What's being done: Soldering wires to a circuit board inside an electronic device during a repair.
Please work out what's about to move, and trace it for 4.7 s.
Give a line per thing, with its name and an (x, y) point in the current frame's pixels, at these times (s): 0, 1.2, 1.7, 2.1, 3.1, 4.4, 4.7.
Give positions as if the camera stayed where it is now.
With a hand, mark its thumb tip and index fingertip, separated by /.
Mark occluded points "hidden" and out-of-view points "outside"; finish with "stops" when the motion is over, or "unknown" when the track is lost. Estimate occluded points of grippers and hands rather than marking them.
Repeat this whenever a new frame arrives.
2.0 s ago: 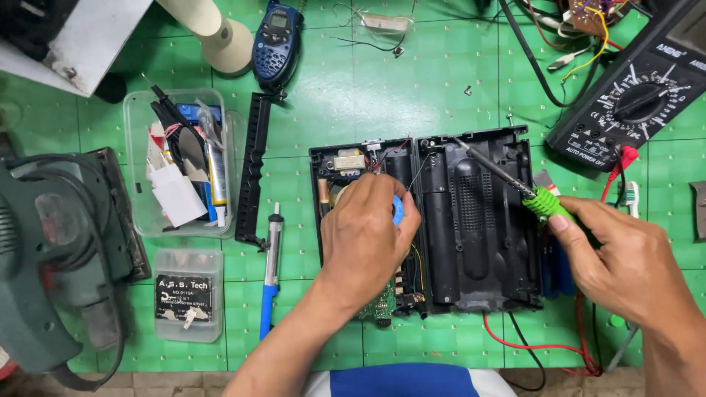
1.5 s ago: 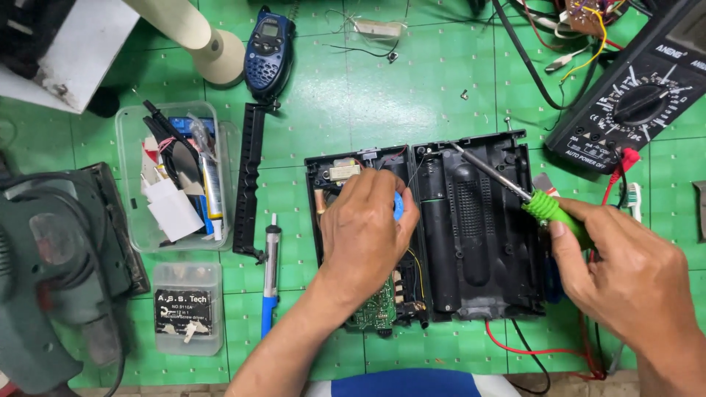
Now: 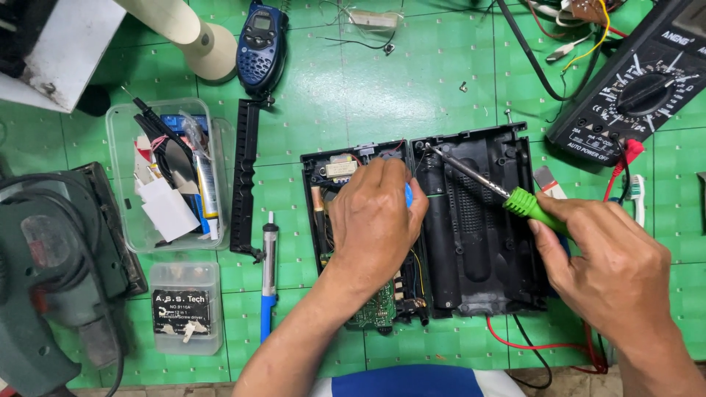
right hand: (539, 214)/(541, 206) (558, 211)/(543, 209) (555, 207)/(537, 204) (550, 206)/(537, 206) (544, 207)/(539, 204) stops

